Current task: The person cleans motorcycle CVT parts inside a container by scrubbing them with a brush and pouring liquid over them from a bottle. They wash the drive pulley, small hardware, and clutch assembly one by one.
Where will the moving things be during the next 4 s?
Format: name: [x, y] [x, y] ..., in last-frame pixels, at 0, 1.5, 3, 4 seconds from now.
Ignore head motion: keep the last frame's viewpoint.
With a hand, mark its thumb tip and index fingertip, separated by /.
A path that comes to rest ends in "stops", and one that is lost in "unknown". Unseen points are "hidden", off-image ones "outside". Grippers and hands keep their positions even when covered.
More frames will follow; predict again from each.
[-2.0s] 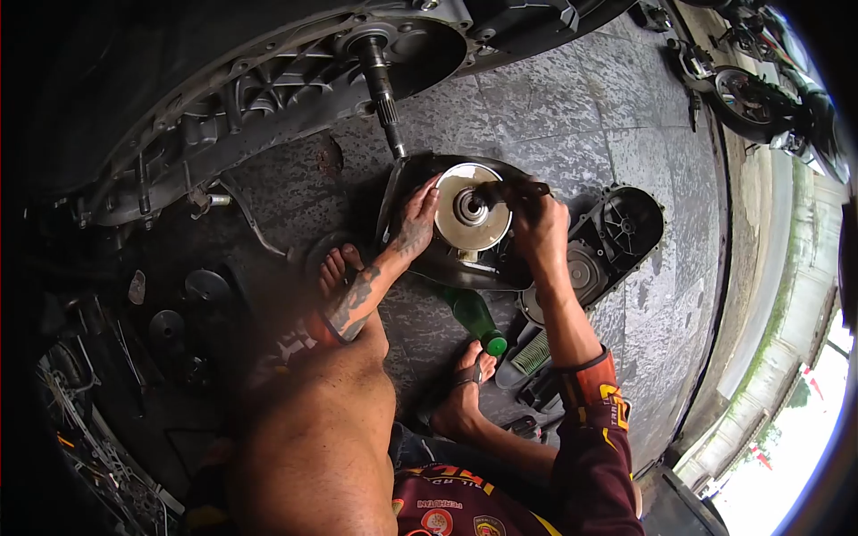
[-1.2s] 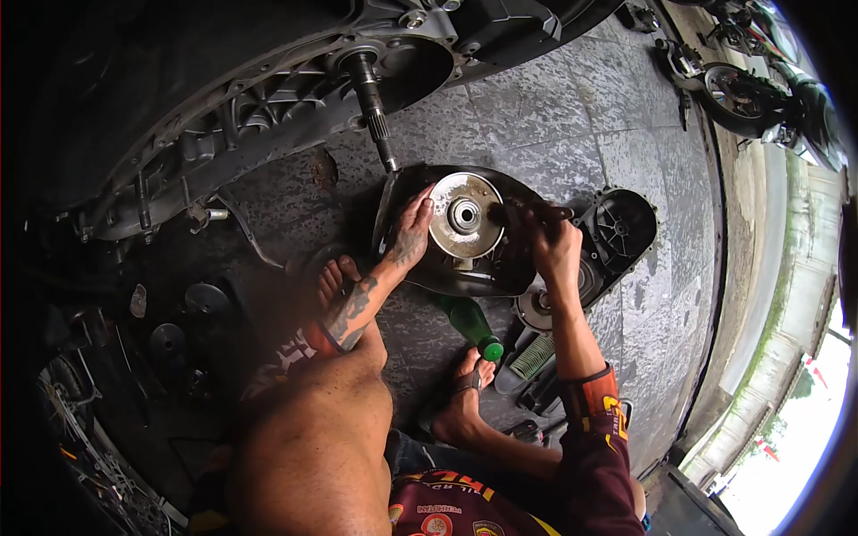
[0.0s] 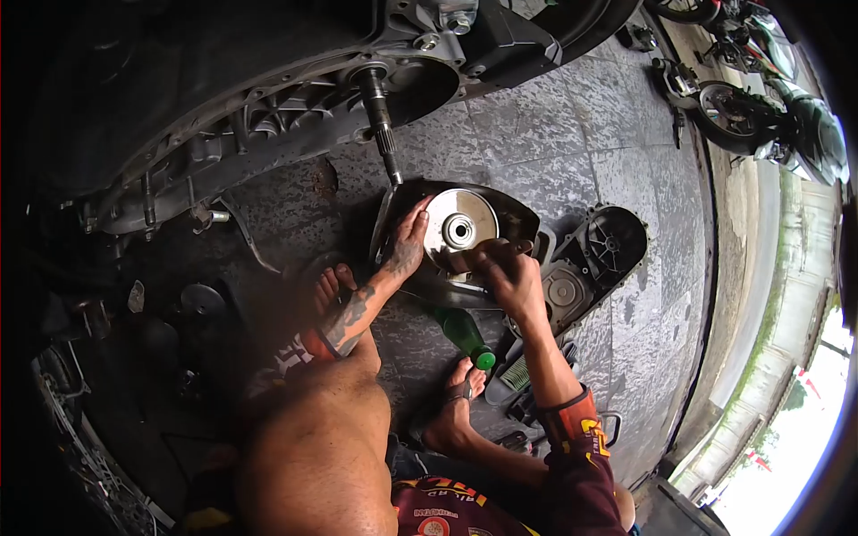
metal CVT pulley and clutch assembly: [460, 230] [460, 231] [460, 263] [474, 269]
green plastic bottle: [464, 334] [446, 323] [585, 329] [591, 252]
left hand: [427, 208]/[434, 196] [464, 214]/[458, 202] [472, 258]/[490, 235] [463, 259]/[484, 232]
right hand: [484, 256]/[485, 247] [444, 336]/[467, 301] [552, 334]/[616, 323] [567, 253]/[613, 240]

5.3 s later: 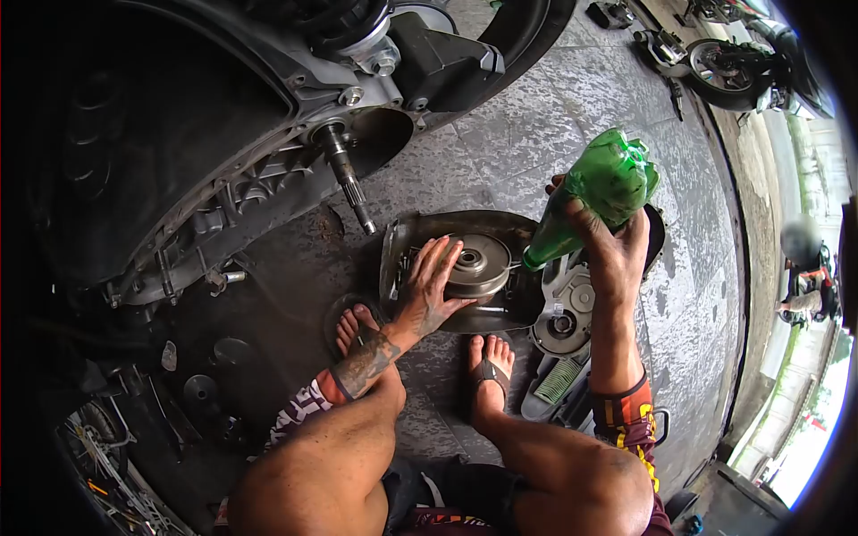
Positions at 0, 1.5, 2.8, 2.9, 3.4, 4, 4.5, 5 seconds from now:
green plastic bottle: [594, 196] [546, 213] [594, 232] [599, 237] [653, 264] [653, 262] [660, 264] [654, 261]
left hand: [471, 300]/[461, 241] [473, 301]/[439, 233] [482, 311]/[497, 259] [482, 310]/[498, 263] [485, 293]/[474, 254] [471, 270]/[471, 250] [447, 255]/[457, 246] [448, 255]/[455, 246]
right hand: [565, 202]/[575, 180] [522, 218]/[520, 201] [573, 229]/[581, 212] [572, 234]/[582, 213] [634, 264]/[642, 230] [655, 266]/[657, 221] [667, 268]/[676, 221] [667, 272]/[668, 211]

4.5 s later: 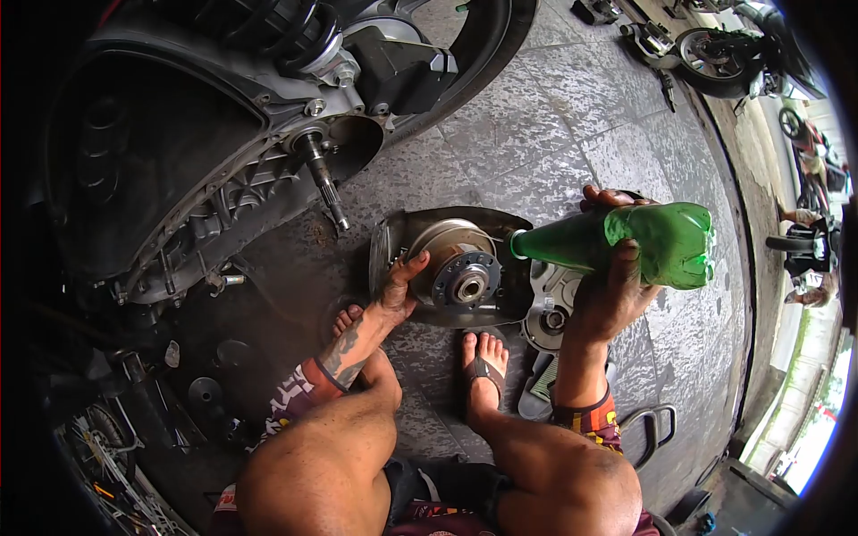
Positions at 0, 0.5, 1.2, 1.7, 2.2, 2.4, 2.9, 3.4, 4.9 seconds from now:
metal CVT pulley and clutch assembly: [457, 265] [459, 261] [451, 247] [446, 237] [443, 246] [449, 244] [446, 247] [454, 248] [462, 245]
green plastic bottle: [623, 243] [611, 237] [571, 246] [558, 257] [517, 291] [506, 292] [489, 305] [469, 288] [554, 241]
left hand: [429, 253]/[441, 245] [429, 252]/[438, 244] [445, 248]/[449, 234] [452, 230]/[450, 220] [466, 244]/[452, 233] [468, 253]/[447, 233] [467, 248]/[449, 230] [479, 249]/[454, 230] [495, 212]/[458, 226]
right hand: [626, 244]/[641, 199] [620, 245]/[627, 188] [543, 274]/[566, 198] [527, 281]/[555, 209] [507, 329]/[541, 215] [461, 335]/[530, 228] [445, 328]/[501, 219] [426, 314]/[473, 216] [564, 215]/[564, 193]

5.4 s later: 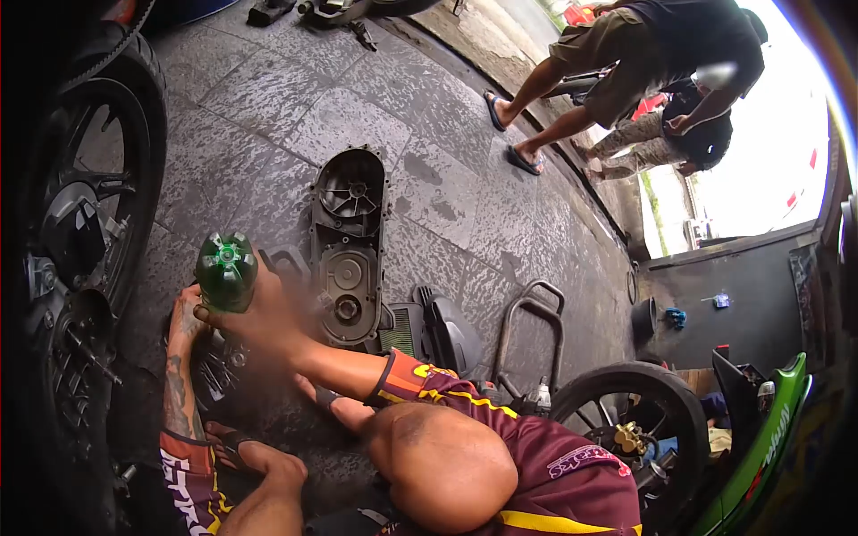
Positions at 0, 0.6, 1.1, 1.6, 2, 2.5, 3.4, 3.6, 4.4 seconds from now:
metal CVT pulley and clutch assembly: [221, 328] [220, 337] [223, 318] [222, 322] [229, 327] [237, 335] [218, 341] [226, 344] [235, 347]
green plastic bottle: [227, 273] [228, 272] [251, 266] [263, 267] [265, 252] [274, 246] [221, 273] [211, 281] [213, 293]
left hand: [216, 271]/[218, 299] [211, 280]/[215, 302] [219, 278]/[214, 304] [216, 284]/[210, 305] [212, 283]/[211, 308] [242, 316]/[236, 314] [243, 333]/[201, 309] [258, 340]/[220, 313] [231, 357]/[217, 336]
right hand: [198, 309]/[215, 252] [205, 305]/[220, 256] [230, 278]/[227, 251] [242, 271]/[247, 241] [230, 288]/[248, 239] [246, 267]/[256, 235] [202, 299]/[202, 261] [189, 320]/[193, 266] [196, 319]/[193, 292]

